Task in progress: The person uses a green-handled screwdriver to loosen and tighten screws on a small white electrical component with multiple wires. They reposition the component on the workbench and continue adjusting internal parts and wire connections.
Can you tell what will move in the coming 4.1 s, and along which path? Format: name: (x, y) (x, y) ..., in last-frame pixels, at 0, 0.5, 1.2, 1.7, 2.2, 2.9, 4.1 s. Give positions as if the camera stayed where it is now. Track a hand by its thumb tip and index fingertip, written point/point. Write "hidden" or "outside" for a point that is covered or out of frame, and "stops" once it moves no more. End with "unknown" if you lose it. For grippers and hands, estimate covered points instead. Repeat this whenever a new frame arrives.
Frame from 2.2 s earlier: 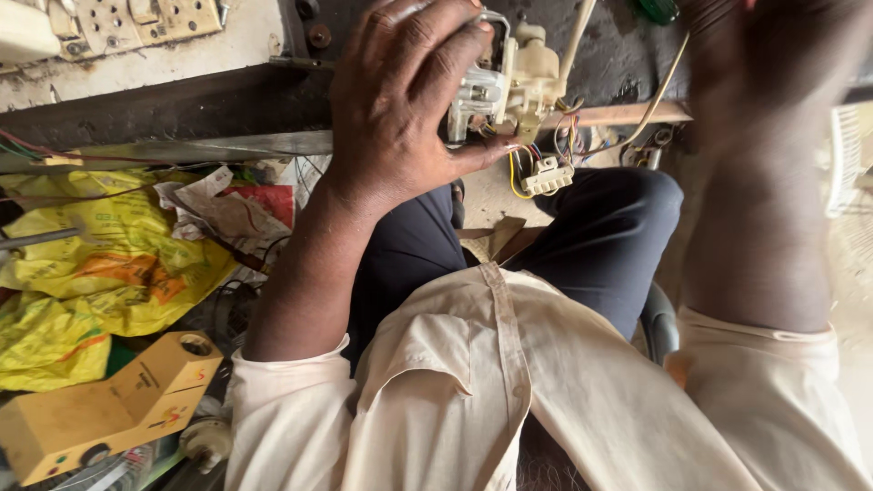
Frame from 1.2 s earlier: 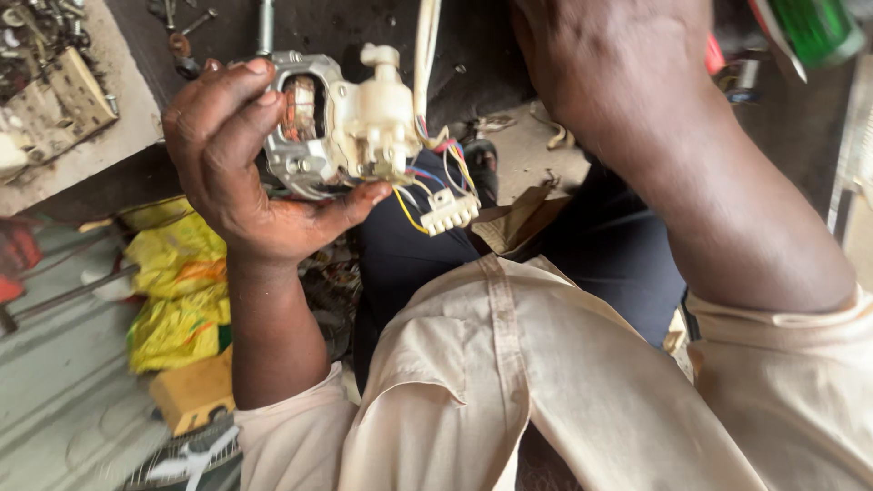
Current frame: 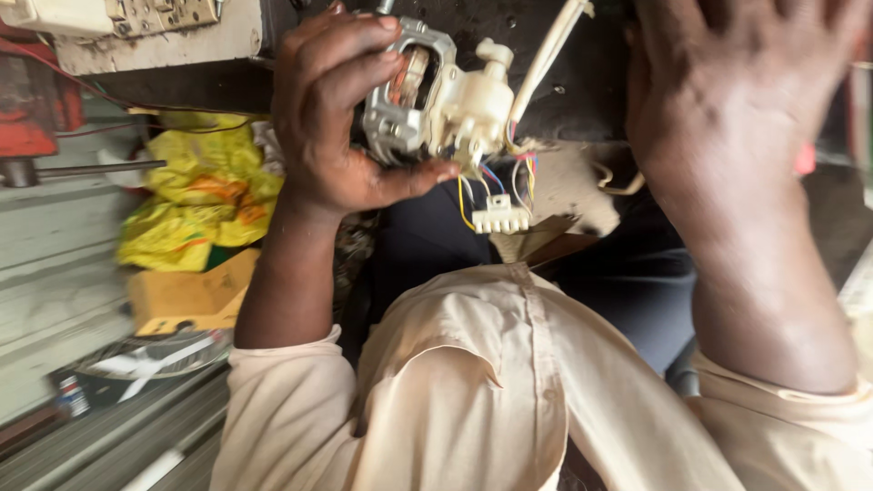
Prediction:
fan motor with white gearbox and wires: (436, 98) (438, 109) hidden hidden (441, 110) (455, 118) (416, 121)
left hand: (459, 164)/(391, 60) (449, 148)/(399, 73) unknown
right hand: (675, 66)/(659, 13) (500, 276)/(527, 203) (468, 251)/(497, 166) (460, 258)/(486, 190) (468, 238)/(495, 190) (525, 162)/(544, 104) (503, 140)/(498, 123)

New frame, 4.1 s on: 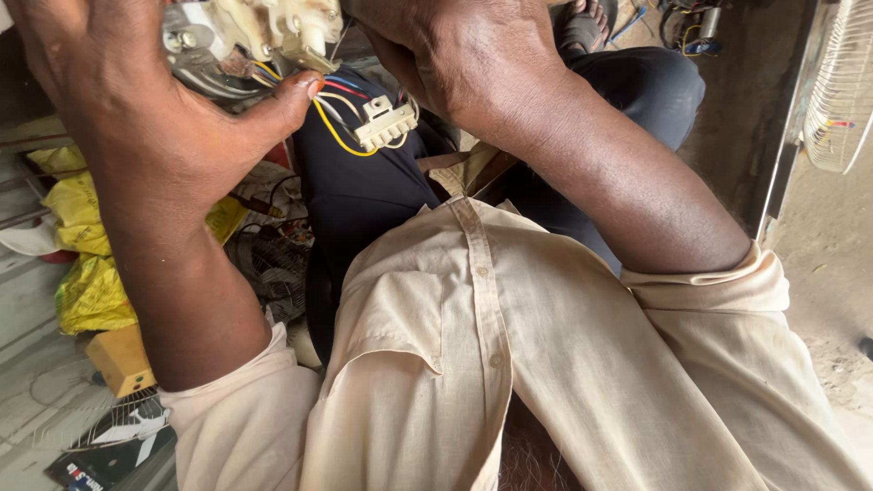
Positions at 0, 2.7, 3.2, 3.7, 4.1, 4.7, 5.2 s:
fan motor with white gearbox and wires: (259, 30) (270, 69) (284, 61) (299, 32) (294, 37) (284, 28) (290, 24)
green-handled screwdriver: hidden hidden hidden outside outside (349, 61) (339, 68)
left hand: (260, 105)/outside (266, 126)/(209, 72) (303, 126)/(212, 38) (376, 98)/outside (369, 104)/outside (346, 78)/outside (350, 79)/outside

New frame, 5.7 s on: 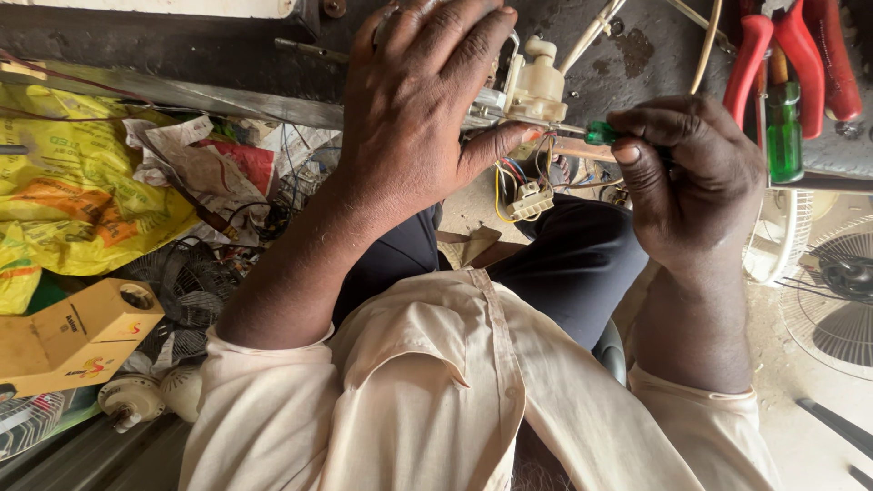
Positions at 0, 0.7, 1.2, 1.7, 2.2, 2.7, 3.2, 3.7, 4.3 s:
green-handled screwdriver: (597, 132) (601, 137) (600, 137) (606, 141) (608, 141) (609, 143) (612, 138) stops
left hand: (529, 135)/(492, 14) (521, 130)/(492, 15) (527, 133)/(488, 20) (532, 141)/(494, 27) (536, 141)/(499, 15) (536, 139)/(505, 7) stops
right hand: (615, 140)/(627, 127) (658, 146)/(689, 95) (667, 153)/(670, 105) (685, 152)/(682, 108) (672, 162)/(699, 104) (675, 167)/(707, 100) (673, 170)/(725, 90) (684, 158)/(707, 83) (659, 159)/(750, 79)

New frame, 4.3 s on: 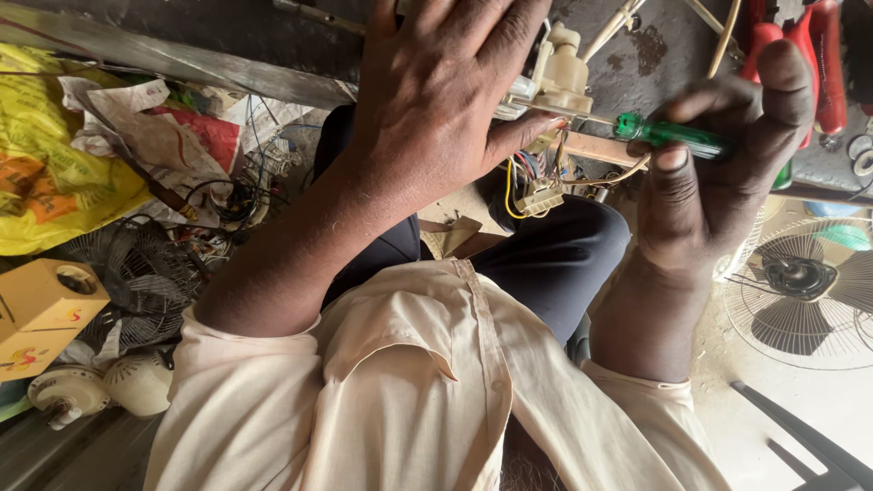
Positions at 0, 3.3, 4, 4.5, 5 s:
green-handled screwdriver: (626, 127) (635, 138) (629, 138) (633, 140) (634, 144)
left hand: (556, 123)/outside (565, 128)/(541, 5) (564, 130)/(538, 14) (563, 130)/(537, 14) (562, 135)/(538, 3)
right hand: (669, 149)/(759, 76) (710, 146)/(732, 97) (680, 171)/(716, 106) (682, 156)/(752, 105) (697, 177)/(764, 98)

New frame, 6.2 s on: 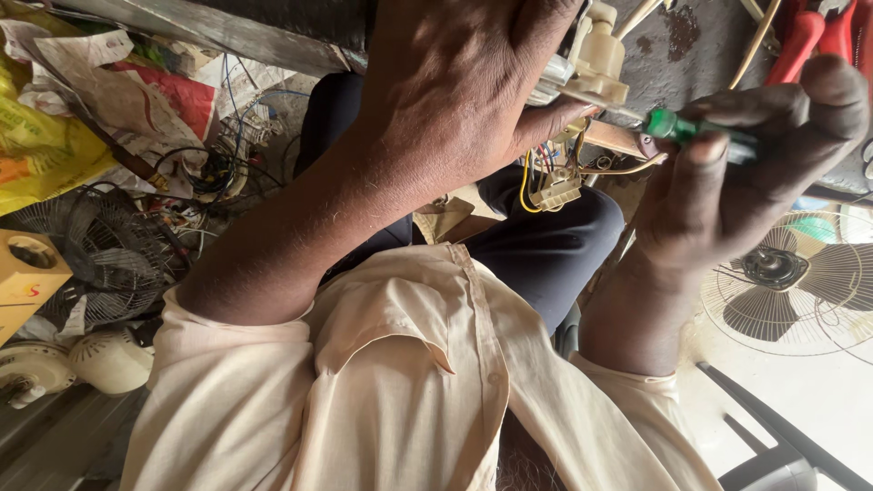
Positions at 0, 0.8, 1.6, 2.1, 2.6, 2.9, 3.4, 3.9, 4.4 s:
fan motor with white gearbox and wires: (567, 52) hidden (569, 29) (569, 60) (583, 57) (593, 43) (591, 28) (580, 82) (568, 83)
green-handled screwdriver: (659, 123) (643, 132) (672, 104) (653, 126) (664, 132) (647, 126) (633, 139) (713, 91) (741, 38)
right hand: (727, 147)/(775, 91) (629, 153)/(671, 104) (663, 131)/(700, 86) (673, 142)/(675, 111) (658, 146)/(633, 120) (637, 166)/(657, 111) (640, 164)/(645, 117) (706, 108)/(713, 86) (728, 32)/(752, 28)

